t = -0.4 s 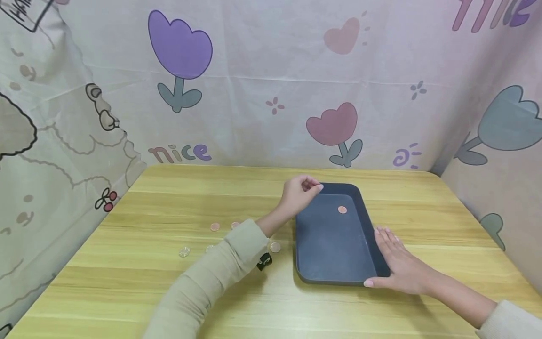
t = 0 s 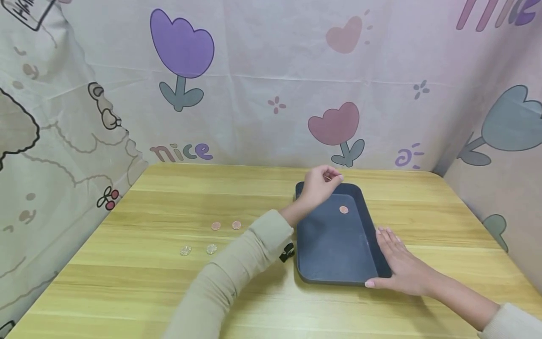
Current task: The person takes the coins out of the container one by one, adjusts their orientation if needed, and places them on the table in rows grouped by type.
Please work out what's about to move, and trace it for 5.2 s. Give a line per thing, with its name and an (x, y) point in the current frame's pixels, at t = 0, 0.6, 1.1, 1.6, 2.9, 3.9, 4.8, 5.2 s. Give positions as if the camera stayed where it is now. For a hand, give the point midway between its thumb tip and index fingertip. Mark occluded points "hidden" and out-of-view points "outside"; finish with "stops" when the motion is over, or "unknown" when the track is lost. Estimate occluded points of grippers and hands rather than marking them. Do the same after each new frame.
copper coin: (344, 209) (344, 209) (344, 209) hidden (343, 208) (330, 197) (288, 202) (260, 210)
left hand: (338, 177) (347, 186) (340, 202) (341, 211) (336, 207) (323, 199) (279, 203) (250, 212)

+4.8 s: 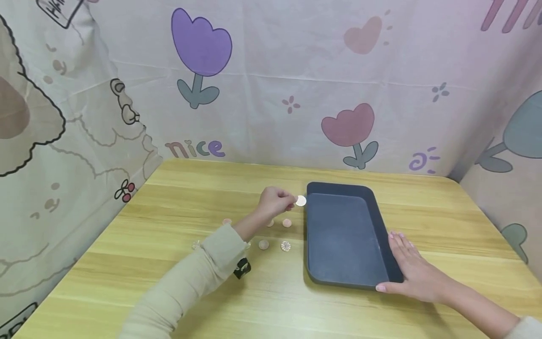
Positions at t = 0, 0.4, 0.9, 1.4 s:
copper coin: (301, 201) (272, 208) (234, 213) hidden
left hand: (291, 202) (262, 210) (223, 215) unknown

